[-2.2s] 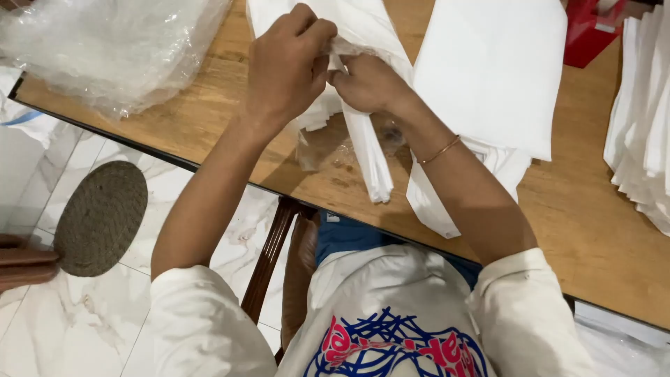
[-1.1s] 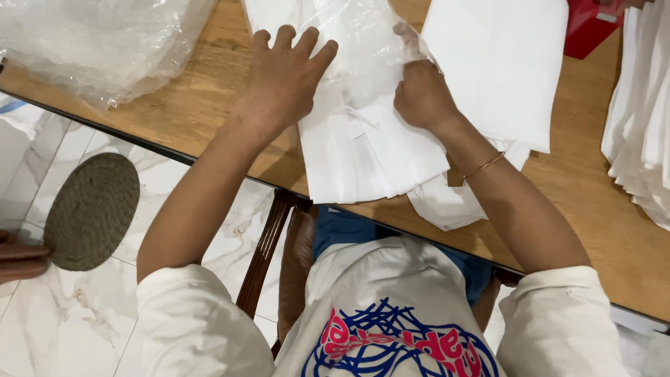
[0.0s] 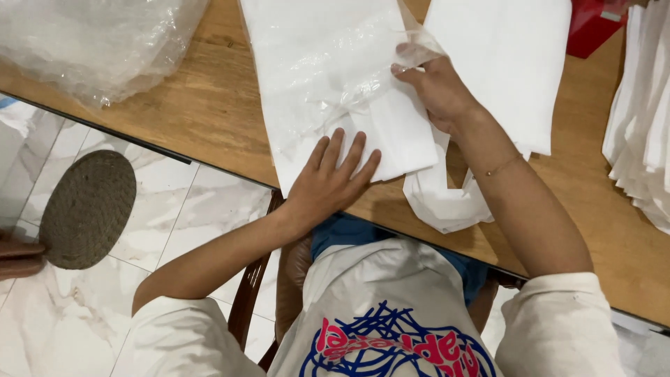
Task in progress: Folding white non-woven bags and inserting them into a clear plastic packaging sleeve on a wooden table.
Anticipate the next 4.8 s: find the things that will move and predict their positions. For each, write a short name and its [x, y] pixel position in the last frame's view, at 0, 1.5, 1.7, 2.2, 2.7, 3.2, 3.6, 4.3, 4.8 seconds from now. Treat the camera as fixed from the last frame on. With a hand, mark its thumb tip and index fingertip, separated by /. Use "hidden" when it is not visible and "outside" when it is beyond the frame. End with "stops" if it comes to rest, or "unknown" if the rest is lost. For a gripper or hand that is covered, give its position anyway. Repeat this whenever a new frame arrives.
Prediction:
clear plastic sleeve with white bags: [330, 61] [325, 65] [328, 65] [326, 66] [327, 68] [332, 61] [329, 59] [332, 49] [330, 44]
bunch of white non-woven bags: [343, 94] [321, 45] [324, 45] [322, 43] [323, 41] hidden hidden hidden hidden
left hand: [366, 165]/[376, 152] [292, 115]/[289, 100] [278, 115]/[284, 115] [316, 114]/[323, 115] [205, 50]/[213, 46] [257, 20]/[262, 17] outside outside outside
right hand: [392, 67]/[392, 50] [343, 67]/[348, 52] [326, 76]/[346, 39] [312, 84]/[307, 58] outside [396, 13]/[366, 27] outside outside [478, 46]/[477, 14]

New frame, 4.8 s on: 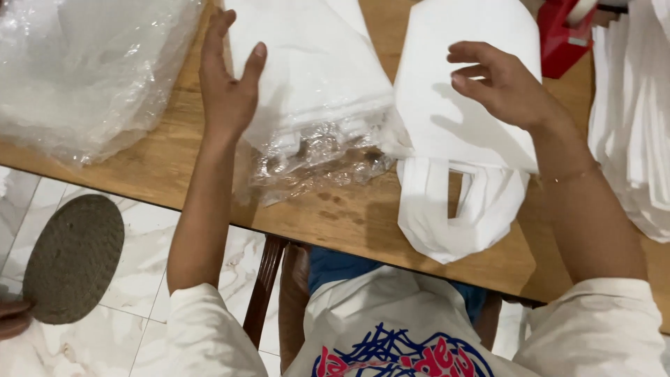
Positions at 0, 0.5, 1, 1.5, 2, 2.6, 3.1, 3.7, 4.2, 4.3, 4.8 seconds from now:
bunch of white non-woven bags: [466, 89] [482, 100] [479, 98] [498, 74] [519, 82] [496, 88] [486, 95] [483, 92] [544, 103] [522, 99] [475, 100]
left hand: [260, 45]/[233, 13] [492, 135]/[477, 98] [451, 126]/[435, 99] [436, 86]/[440, 73] [471, 138]/[438, 71] [425, 119]/[441, 96] [433, 120]/[444, 106] [441, 115]/[444, 97] [505, 161]/[532, 162] [512, 160]/[538, 156] [458, 163]/[491, 158]
right hand: [456, 80]/[452, 49] [543, 144]/[546, 135] [535, 149]/[542, 132] [588, 131]/[586, 105] [591, 148]/[603, 105] [580, 154]/[566, 144] [507, 143]/[530, 128] [534, 154]/[529, 132] [567, 130]/[581, 121] [549, 130]/[558, 111] [590, 119]/[595, 121]

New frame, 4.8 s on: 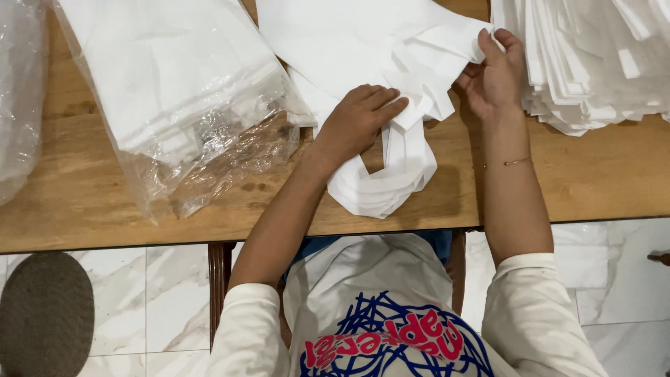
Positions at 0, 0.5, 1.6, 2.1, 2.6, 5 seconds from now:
clear plastic sleeve with white bags: [176, 89] [176, 89] [176, 89] [176, 89] [176, 89] [151, 124]
bunch of white non-woven bags: [366, 44] [365, 47] [343, 23] [351, 16] [404, 13] [245, 133]
left hand: [376, 114]/[403, 100] [382, 96]/[425, 95] [419, 88]/[445, 14] [426, 65]/outside [398, 11]/outside [105, 40]/[137, 35]
right hand: [484, 32]/[492, 33] [458, 63]/[483, 37] [448, 61]/[431, 38] [460, 50]/[459, 34] [523, 31]/[528, 15] [229, 100]/[197, 77]

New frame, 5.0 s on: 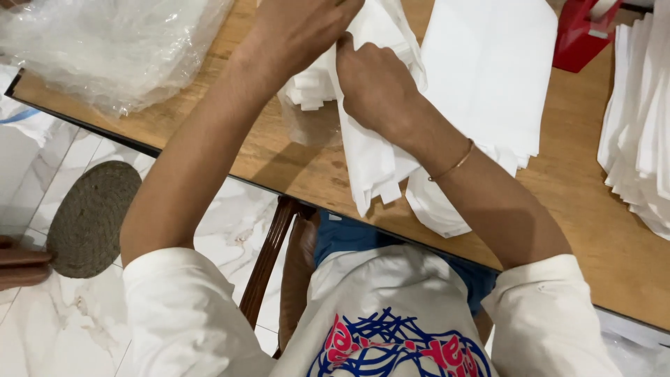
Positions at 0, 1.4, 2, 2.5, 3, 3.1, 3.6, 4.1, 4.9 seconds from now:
clear plastic sleeve with white bags: [319, 79] [326, 57] [335, 57] [332, 61] [334, 47] [334, 49] [337, 54] [337, 65] [339, 65]
bunch of white non-woven bags: [368, 115] [345, 92] [359, 113] [366, 119] [346, 111] [347, 112] [340, 108] [347, 111] [342, 94]
left hand: [315, 9]/[339, 13] [350, 152]/[370, 124] [300, 161]/[305, 129] [322, 173]/[327, 145] [324, 116]/[342, 64] [321, 143]/[341, 97] [312, 127]/[299, 103] [308, 113]/[307, 86] [299, 188]/[334, 160]
right hand: [371, 85]/[354, 60] [381, 89]/[375, 48] [401, 96]/[400, 76] [358, 85]/[366, 70] [315, 85]/[309, 52] [316, 83]/[307, 49] [338, 130]/[332, 104] [356, 200]/[340, 181] [350, 156]/[345, 116]

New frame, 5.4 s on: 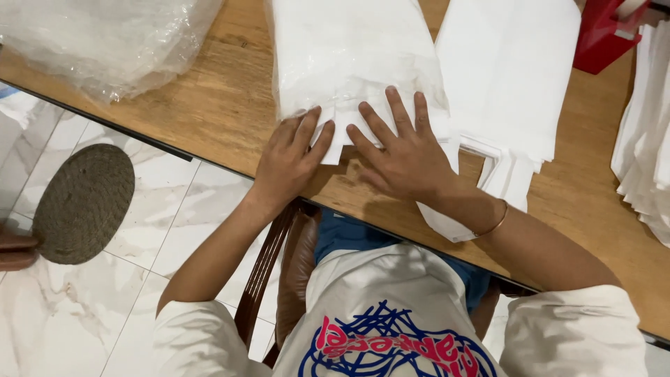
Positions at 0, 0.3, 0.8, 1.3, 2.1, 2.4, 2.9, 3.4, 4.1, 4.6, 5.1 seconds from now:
clear plastic sleeve with white bags: [356, 58] [354, 54] [349, 47] [351, 47] [353, 47] [350, 49] [346, 42] [370, 47] stops
bunch of white non-woven bags: [358, 71] [355, 51] [345, 31] [348, 33] [350, 26] [346, 29] [344, 26] [366, 22] hidden hidden hidden
bunch of white non-woven bags: [505, 73] [505, 73] [505, 73] [505, 73] [505, 73] [505, 73] [505, 73] [505, 73] [507, 80] [540, 75] [552, 67]
left hand: [319, 135]/[334, 123] [344, 135]/[348, 106] [351, 83]/[358, 79] [349, 92]/[359, 90] [333, 100]/[340, 94] [351, 101]/[357, 95] [355, 86]/[357, 83] [519, 157]/[523, 105] [463, 102]/[448, 80] [473, 95]/[484, 64] [463, 87]/[479, 75]
right hand: [352, 174]/[347, 126] [356, 116]/[349, 86] [353, 72]/[345, 39] [338, 85]/[346, 55] [347, 112]/[350, 105] [342, 131]/[350, 128] [340, 133]/[336, 125] [545, 118]/[551, 112] [546, 131]/[564, 125] [612, 118]/[611, 99] [628, 148]/[622, 98]

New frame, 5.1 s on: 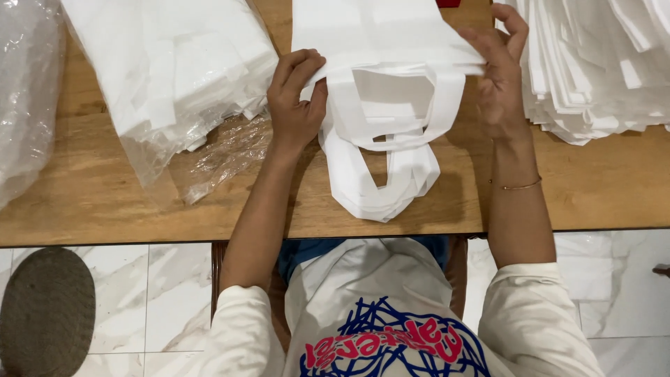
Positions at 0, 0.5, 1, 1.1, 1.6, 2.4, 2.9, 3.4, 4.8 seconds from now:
bunch of white non-woven bags: [377, 31] [360, 39] [362, 46] [360, 48] [392, 45] [367, 60] [359, 50] [367, 40] [419, 34]
left hand: [317, 77]/[322, 61] [329, 76]/[329, 66] [341, 88]/[332, 78] [331, 89]/[333, 86] [396, 120]/[388, 100] [375, 130]/[388, 114] [426, 110]/[401, 86] [439, 73]/[432, 61] [398, 45]/[388, 21]
right hand: [473, 86]/[458, 35] [416, 117]/[435, 67] [431, 73]/[447, 81] [433, 86]/[442, 90] [437, 71]/[450, 49] [458, 58]/[479, 40] [434, 78]/[426, 60] [427, 80]/[423, 76] [504, 50]/[524, 20]

